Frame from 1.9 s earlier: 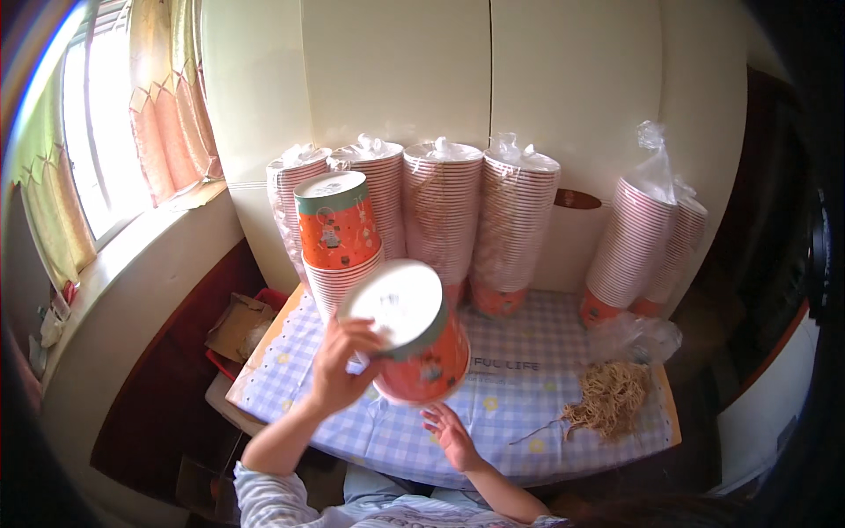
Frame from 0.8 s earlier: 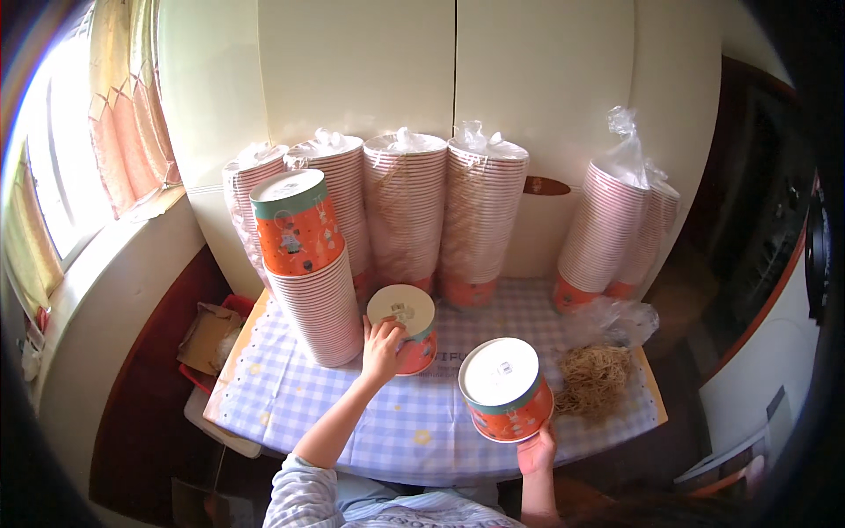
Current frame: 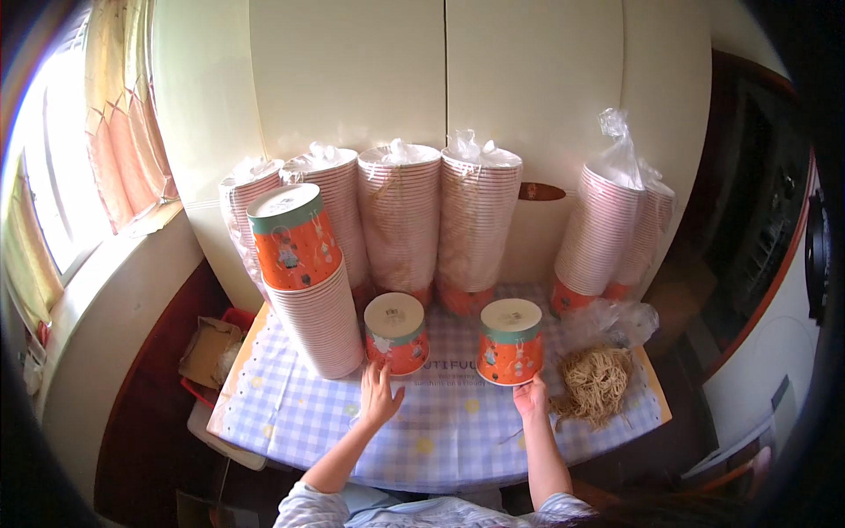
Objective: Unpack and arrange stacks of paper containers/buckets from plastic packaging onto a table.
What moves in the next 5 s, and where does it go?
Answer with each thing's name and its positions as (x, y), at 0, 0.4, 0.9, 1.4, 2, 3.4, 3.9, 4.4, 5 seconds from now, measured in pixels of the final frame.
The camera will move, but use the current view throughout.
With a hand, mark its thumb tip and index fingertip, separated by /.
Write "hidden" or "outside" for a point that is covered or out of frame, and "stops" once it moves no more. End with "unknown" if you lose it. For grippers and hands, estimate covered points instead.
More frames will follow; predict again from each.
orange paper bucket with green band: (510, 342) (464, 333) (461, 333) (469, 334) stops
orange paper bucket with green band: (294, 236) (294, 236) (294, 236) (297, 236) (278, 185) (445, 284) (439, 289) stops
orange paper bucket with green band: hidden hidden hidden hidden hidden (513, 400) (502, 389) (482, 390) (494, 380)
left hand: (399, 388)/(385, 362) (399, 399)/(384, 378) (387, 389)/(375, 370) (299, 244)/(266, 208) (279, 195)/(245, 164) (442, 312)/(430, 283) (414, 367)/(408, 345) (424, 401)/(427, 382) (508, 425)/(504, 408)
right hand: (534, 370)/(528, 360) (493, 357)/(496, 351) (479, 366)/(488, 350) (480, 366)/(496, 347) (477, 367)/(491, 347) (551, 429)/(547, 410) (510, 432)/(512, 423) (501, 435)/(489, 428) (510, 443)/(514, 428)

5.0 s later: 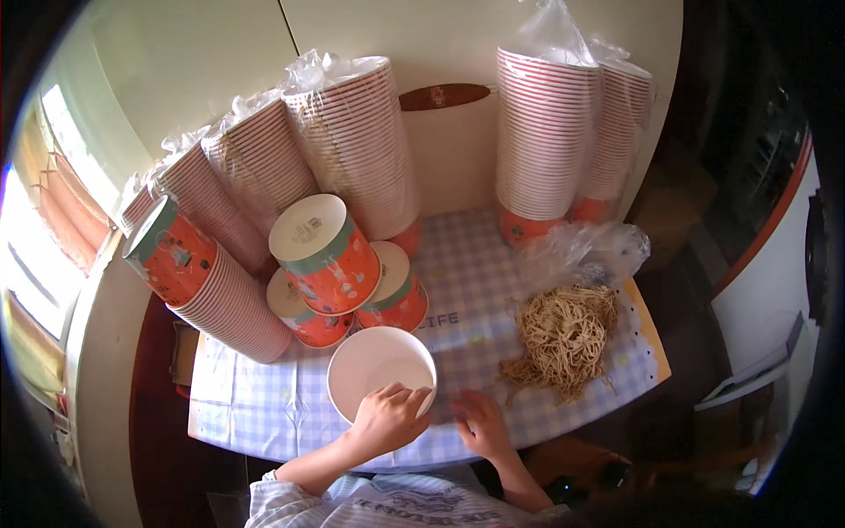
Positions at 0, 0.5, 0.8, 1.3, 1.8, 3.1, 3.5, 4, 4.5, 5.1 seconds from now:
orange paper bucket with green band: (382, 376) (403, 397) (387, 391) (358, 371) (368, 368) (363, 370) (363, 370) (363, 370) (363, 370) (375, 362)
piece of beige twine: hidden hidden hidden hidden hidden (453, 417) (425, 430) (383, 447) (389, 445) (375, 400)
left hand: (431, 415)/(425, 394) (357, 406)/(361, 396) (357, 400)/(361, 388) (367, 412)/(366, 395) (373, 419)/(376, 403) (207, 499)/(211, 492) (151, 516)/outside outside (345, 414)/(338, 403) (385, 404)/(382, 397)
right hand: (458, 420)/(458, 404) (469, 422)/(479, 373) (456, 398)/(475, 351) (364, 410)/(358, 398) (375, 409)/(374, 401) (462, 418)/(462, 413) (429, 427)/(429, 424) (347, 471)/(345, 468) (390, 417)/(392, 413) (382, 404)/(384, 401)

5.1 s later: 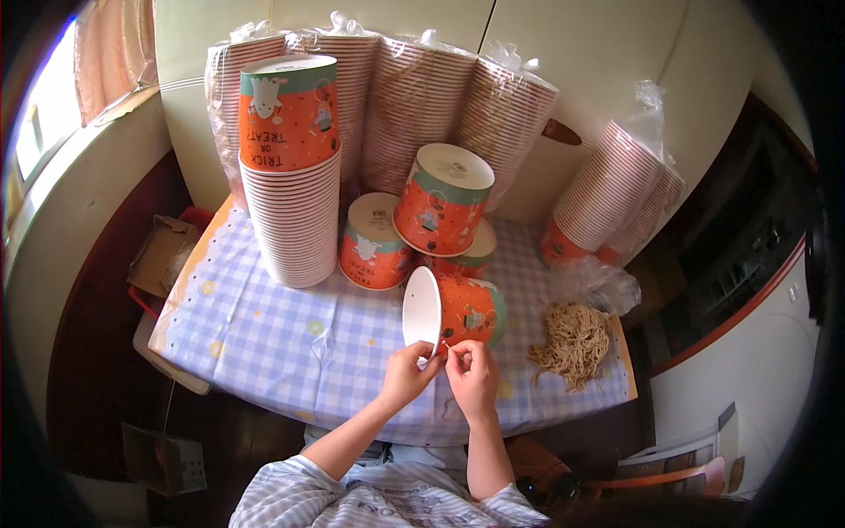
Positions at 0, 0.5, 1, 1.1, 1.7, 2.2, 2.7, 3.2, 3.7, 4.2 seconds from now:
orange paper bucket with green band: (453, 310) (453, 313) (455, 318) (454, 319) (457, 330) (455, 328) (456, 328) (448, 328) (443, 326) (441, 327)
piece of beige twine: (446, 347) (445, 354) (447, 364) (445, 365) (436, 385) (448, 387) (442, 379) (439, 357) (428, 351) (428, 347)
left hand: (442, 357)/(437, 351) (438, 361)/(438, 346) (436, 364)/(437, 362) (434, 366)/(434, 364) (420, 408)/(426, 404) (436, 390)/(442, 379) (435, 383)/(436, 377) (428, 363)/(430, 360) (416, 348)/(414, 346) (424, 354)/(417, 342)
right hand: (450, 352)/(460, 349) (449, 353)/(459, 349) (451, 361)/(459, 358) (449, 365)/(456, 362) (438, 385)/(444, 378) (455, 399)/(458, 393) (460, 387)/(455, 381) (445, 369)/(443, 357) (431, 372)/(431, 362) (431, 361)/(433, 350)

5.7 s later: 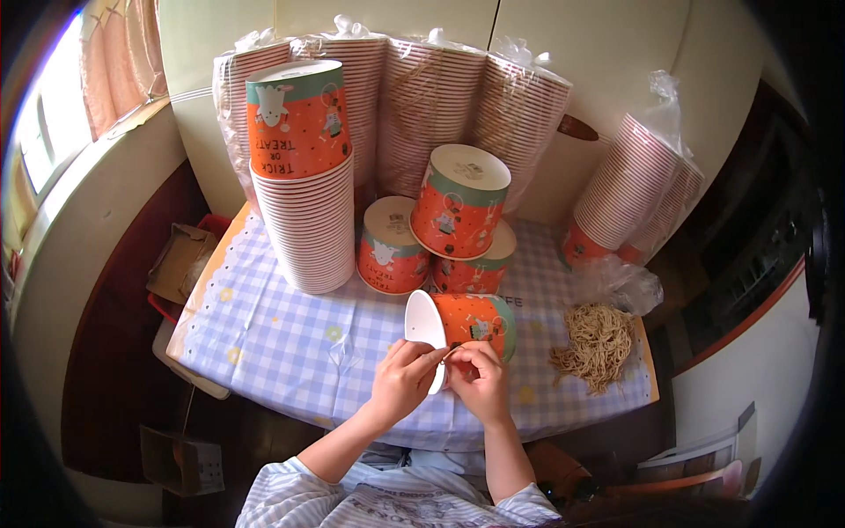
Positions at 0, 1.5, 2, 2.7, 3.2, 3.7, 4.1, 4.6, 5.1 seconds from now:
left hand: (434, 363)/(446, 349) (434, 358)/(432, 356) (444, 351)/(443, 348) (455, 368)/(453, 361) (453, 367)/(452, 362) (450, 361)/(452, 357) (443, 353)/(446, 350) (446, 360)/(440, 344) (433, 364)/(426, 354)
right hand: (449, 364)/(454, 357) (462, 362)/(465, 356) (473, 368)/(468, 365) (476, 364)/(473, 361) (477, 362)/(470, 348) (462, 365)/(468, 359) (450, 383)/(453, 379) (446, 367)/(462, 348) (455, 358)/(476, 349)

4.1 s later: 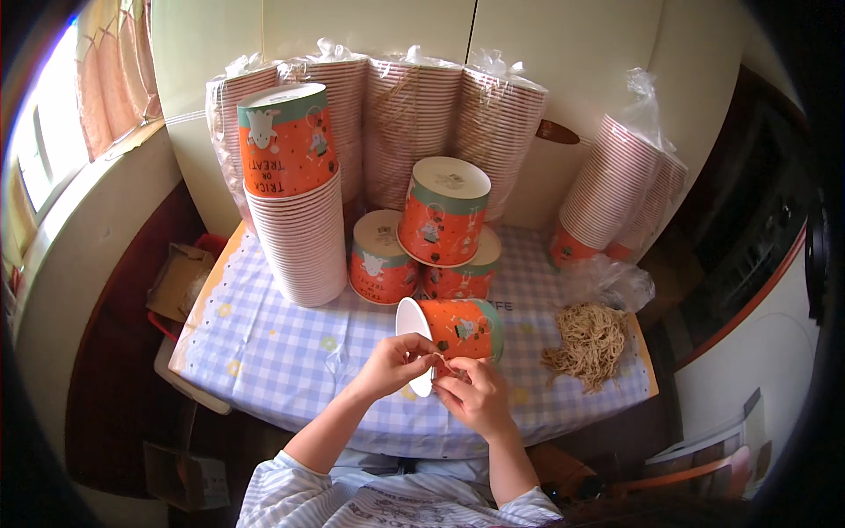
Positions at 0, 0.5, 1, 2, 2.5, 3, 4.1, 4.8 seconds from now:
left hand: (433, 357)/(436, 354) (436, 363)/(429, 348) (424, 368)/(417, 358) (424, 364)/(430, 353) (427, 365)/(429, 355) (426, 357)/(429, 360) (434, 375)/(439, 363) (429, 368)/(428, 367)
right hand: (441, 386)/(443, 381) (437, 370)/(451, 351) (446, 362)/(465, 352) (440, 362)/(457, 355) (438, 361)/(454, 354) (444, 362)/(451, 355) (446, 366)/(447, 363) (446, 378)/(447, 372)

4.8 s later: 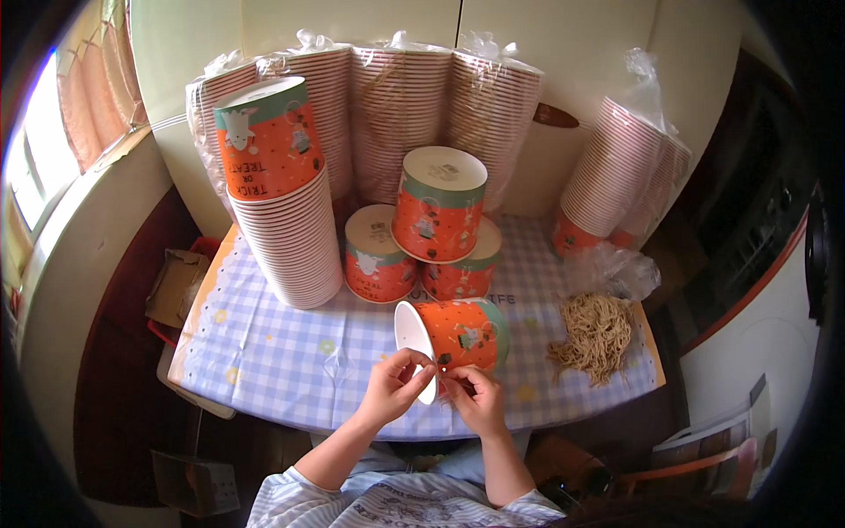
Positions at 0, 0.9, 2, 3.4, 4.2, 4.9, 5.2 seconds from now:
orange paper bucket with green band: (452, 339) (452, 340) (454, 346) (441, 321) stops
piece of beige twine: (441, 371) (441, 377) (444, 394) (433, 408) (434, 392) stops
left hand: (429, 370)/(428, 369) (426, 383)/(424, 374) (435, 393)/(439, 387) (411, 383)/(415, 369) (430, 418)/(432, 414) stops
right hand: (448, 379)/(448, 373) (449, 386)/(451, 383) (450, 394)/(453, 392) (427, 431)/(418, 431) (433, 405)/(438, 403) stops

